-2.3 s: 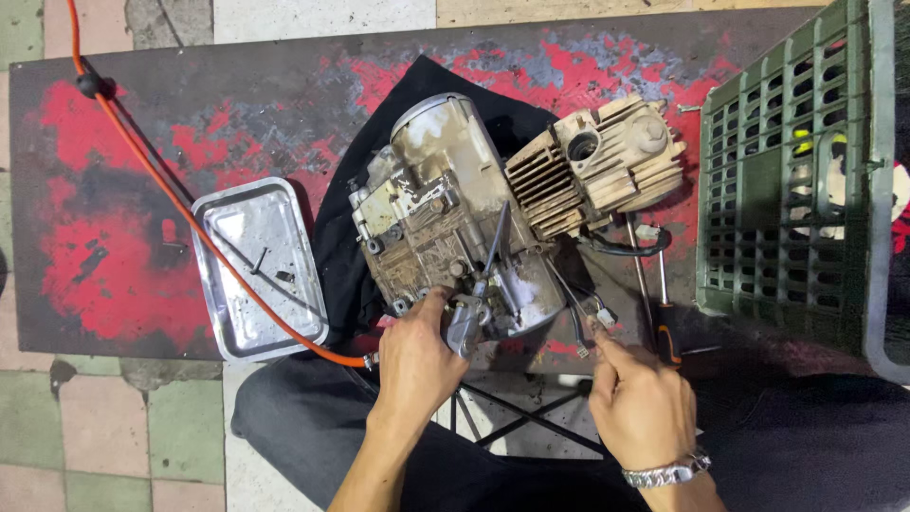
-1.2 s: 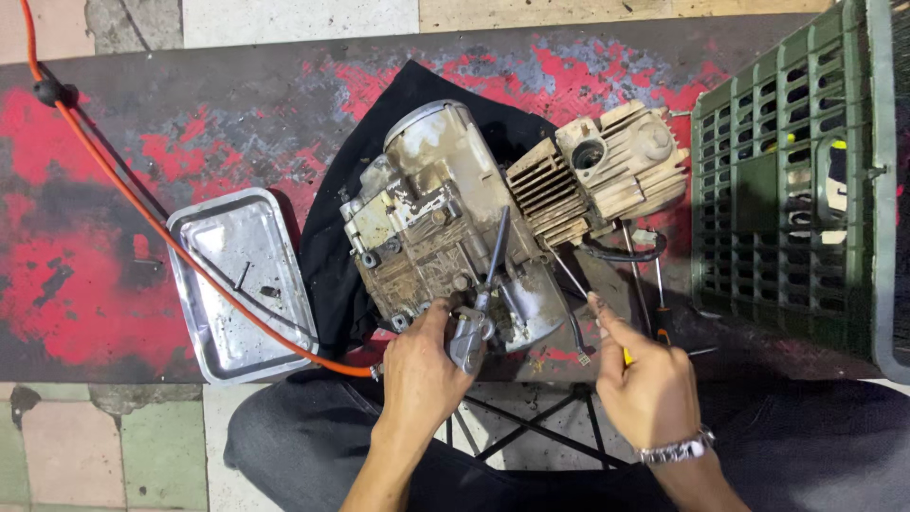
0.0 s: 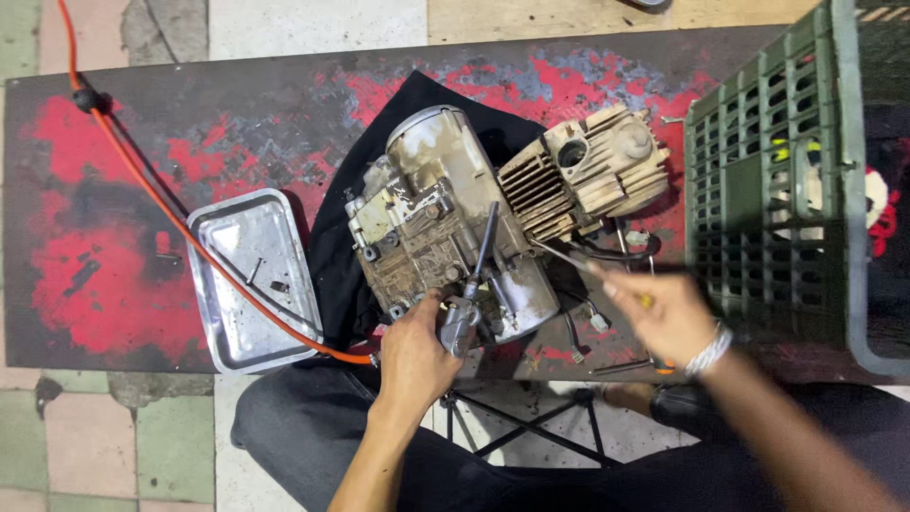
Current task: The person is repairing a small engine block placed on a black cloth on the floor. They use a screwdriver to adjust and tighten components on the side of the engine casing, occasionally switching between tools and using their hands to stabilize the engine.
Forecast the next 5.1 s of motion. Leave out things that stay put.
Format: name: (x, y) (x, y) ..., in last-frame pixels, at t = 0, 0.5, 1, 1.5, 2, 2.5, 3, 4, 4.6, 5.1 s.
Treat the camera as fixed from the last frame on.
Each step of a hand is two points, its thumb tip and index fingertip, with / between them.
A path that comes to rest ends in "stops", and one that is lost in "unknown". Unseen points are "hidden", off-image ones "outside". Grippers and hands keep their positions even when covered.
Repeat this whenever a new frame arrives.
air blow gun with orange hose: (462, 313) (463, 313) (468, 312) (477, 319) (476, 320) (476, 325) (476, 330) (472, 330) (472, 326) (465, 323)
yellow-handled screwdriver: (597, 273) (554, 311) (578, 310) (581, 298) (634, 293) (635, 250) (618, 193) (615, 196) (614, 185) (608, 201)
right hand: (599, 282)/(591, 264) (557, 337)/(554, 309) (581, 333)/(584, 303) (590, 335)/(586, 292) (644, 317)/(638, 299) (646, 264)/(651, 257) (638, 191)/(624, 192) (647, 162)/(668, 179) (645, 154)/(675, 167) (651, 198)/(637, 199)

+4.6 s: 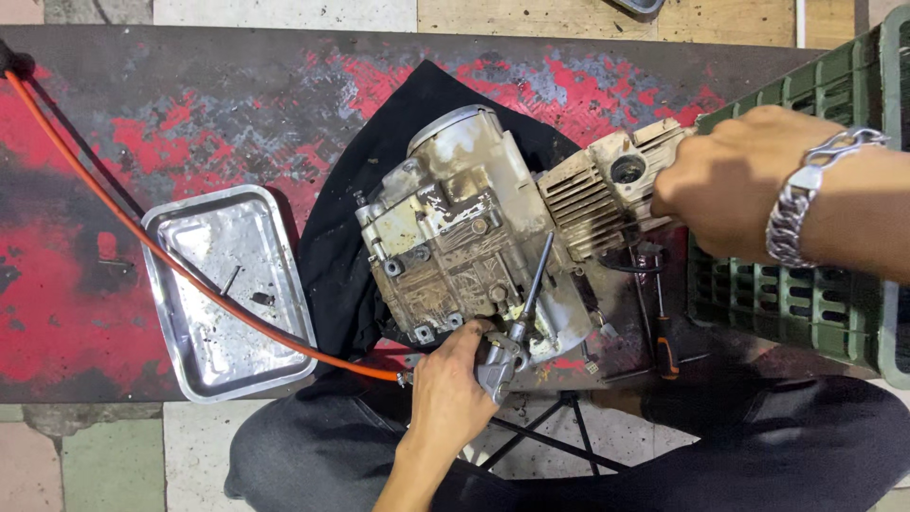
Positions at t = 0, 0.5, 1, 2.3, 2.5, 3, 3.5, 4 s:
air blow gun with orange hose: (503, 356) (494, 352) (486, 349) (502, 216) (506, 219) (504, 320) (506, 359) (497, 382)
yellow-handled screwdriver: (664, 218) (645, 230) hidden (567, 276) (568, 277) (575, 296) (559, 309) (551, 320)
left hand: (503, 359)/(486, 330) (490, 358)/(481, 323) (490, 350)/(466, 318) (531, 240)/(507, 227) (533, 246)/(507, 233) (503, 327)/(490, 307) (493, 369)/(486, 341) (487, 394)/(476, 361)
right hand: (704, 191)/(728, 205) (695, 232)/(671, 228) (625, 316)/(625, 313) (571, 285)/(569, 276) (571, 284)/(571, 275) (576, 305)/(572, 285) (562, 319)/(557, 297) (560, 340)/(552, 316)

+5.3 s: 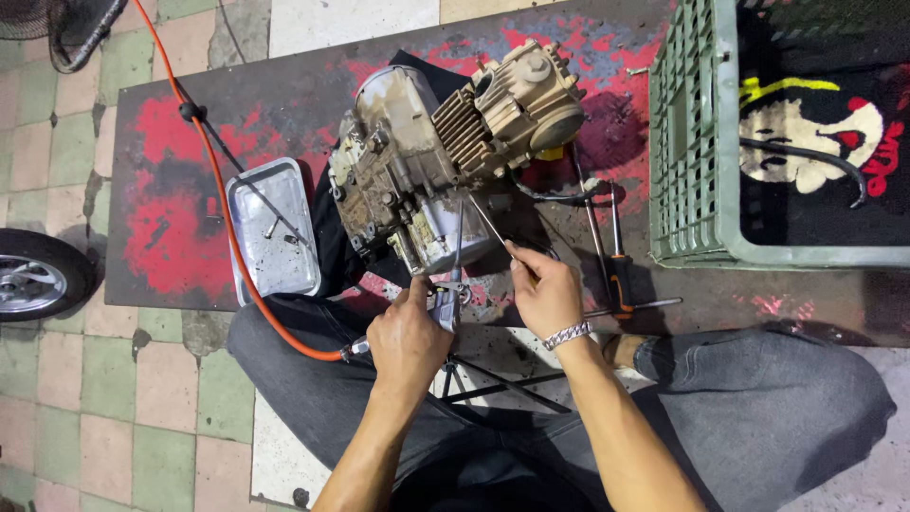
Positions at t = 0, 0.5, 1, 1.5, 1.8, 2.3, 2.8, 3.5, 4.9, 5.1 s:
yellow-handled screwdriver: (508, 245) (500, 245) (509, 246) (491, 252) (471, 240) (505, 241) (516, 231) (499, 226) (518, 226) (522, 223)
left hand: (435, 309)/(422, 278) (435, 307)/(422, 280) (433, 312)/(421, 285) (425, 310)/(413, 287) (415, 316)/(406, 289) (440, 307)/(426, 279) (441, 302)/(429, 274) (448, 305)/(425, 275) (444, 309)/(427, 278) (442, 312)/(426, 277)
right hand: (514, 261)/(508, 241) (504, 262)/(499, 244) (515, 259)/(508, 241) (496, 269)/(491, 252) (478, 263)/(470, 241) (509, 260)/(506, 238) (524, 251)/(521, 226) (502, 240)/(498, 221) (523, 238)/(511, 224) (527, 234)/(514, 220)

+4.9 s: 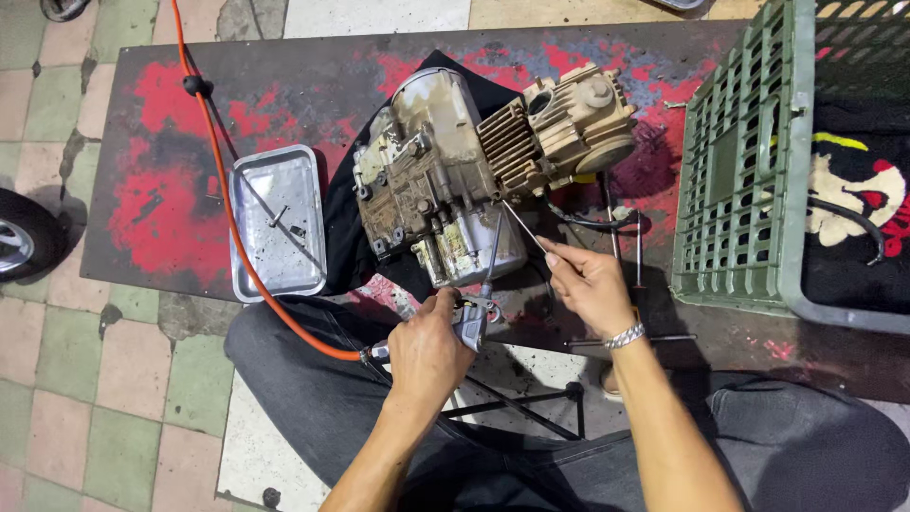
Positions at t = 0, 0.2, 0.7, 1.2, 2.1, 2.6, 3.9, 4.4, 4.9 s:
yellow-handled screwdriver: (543, 247) (549, 245) (513, 243) (529, 251) (539, 247) (520, 250) (513, 246) (519, 268) (528, 272)
right hand: (548, 260)/(536, 244) (554, 257)/(540, 241) (513, 256)/(513, 233) (535, 267)/(525, 246) (541, 258)/(530, 240) (519, 260)/(513, 240) (510, 255)/(507, 233) (518, 278)/(518, 255) (527, 283)/(524, 259)

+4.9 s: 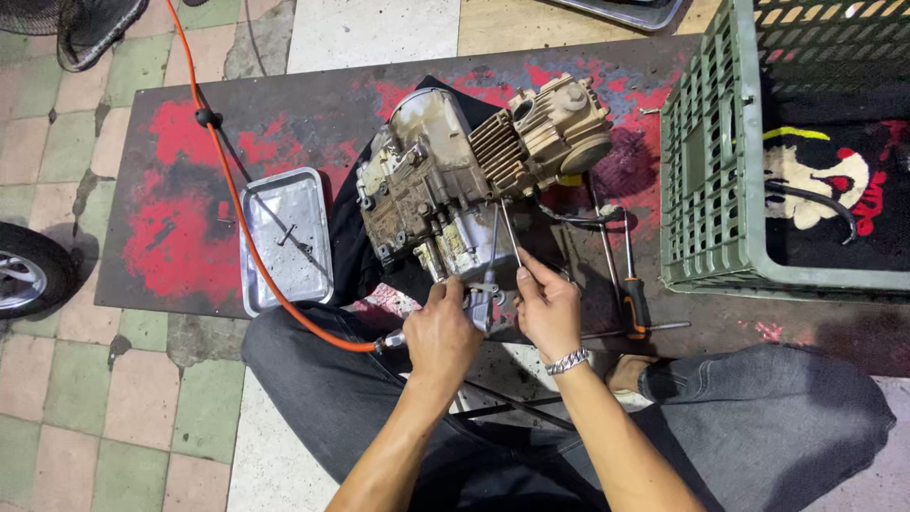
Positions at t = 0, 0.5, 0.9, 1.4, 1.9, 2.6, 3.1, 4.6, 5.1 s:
air blow gun with orange hose: (479, 303) (480, 307) (460, 311) (464, 302) (458, 300) (457, 309) (464, 310) (474, 318) (505, 309)
yellow-handled screwdriver: (519, 262) (532, 262) (511, 251) (509, 251) (509, 252) (506, 239) (517, 245) (515, 256) (555, 258)
left hand: (467, 317)/(454, 281) (468, 319)/(456, 283) (461, 313)/(448, 281) (480, 301)/(457, 279) (479, 298)/(458, 277) (485, 301)/(458, 278) (487, 301)/(459, 278) (479, 324)/(454, 282) (513, 317)/(490, 281)
right hand: (519, 272)/(515, 251) (533, 271)/(530, 252) (513, 258)/(513, 245) (514, 279)/(510, 251) (516, 276)/(509, 251) (508, 278)/(510, 237) (522, 278)/(521, 238) (517, 266)/(518, 249) (555, 268)/(555, 247)

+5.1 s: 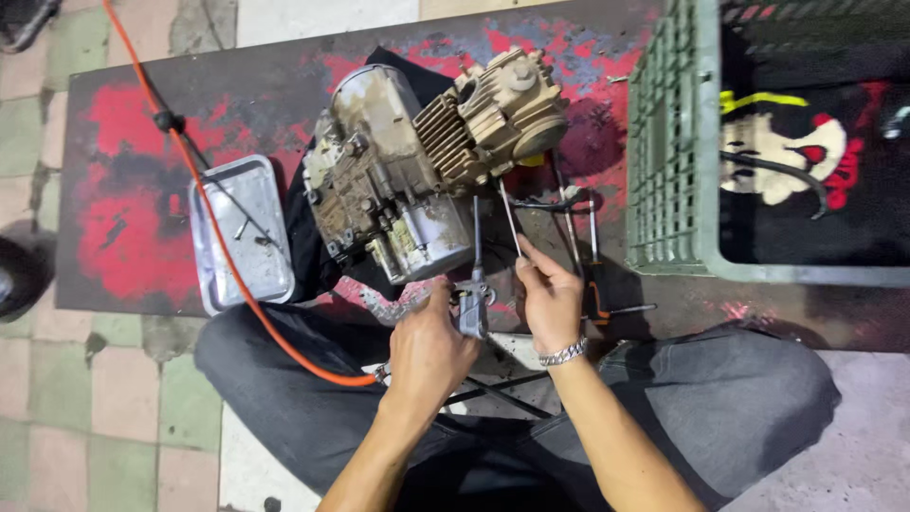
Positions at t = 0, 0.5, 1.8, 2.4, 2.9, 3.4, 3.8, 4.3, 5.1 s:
air blow gun with orange hose: (471, 304) (487, 300) (392, 222) (400, 231) stops
yellow-handled screwdriver: (519, 249) (526, 251) (537, 253) (525, 250) (524, 238) (512, 236) (514, 232) (511, 229) (501, 222)
left hand: (473, 322)/(447, 284) (474, 315)/(455, 281) (416, 245)/(355, 194) (462, 269)/(450, 259) (515, 231)/(509, 238) (512, 223)/(511, 236) (515, 221)/(512, 238) (515, 219)/(512, 236) (506, 204)/(509, 228)
right hand: (519, 260)/(519, 236) (527, 261)/(525, 235) (540, 265)/(543, 242) (526, 265)/(532, 239) (535, 271)/(539, 246) (522, 267)/(520, 246) (523, 266)/(521, 247) (516, 262)/(516, 242) (486, 270)/(499, 273)

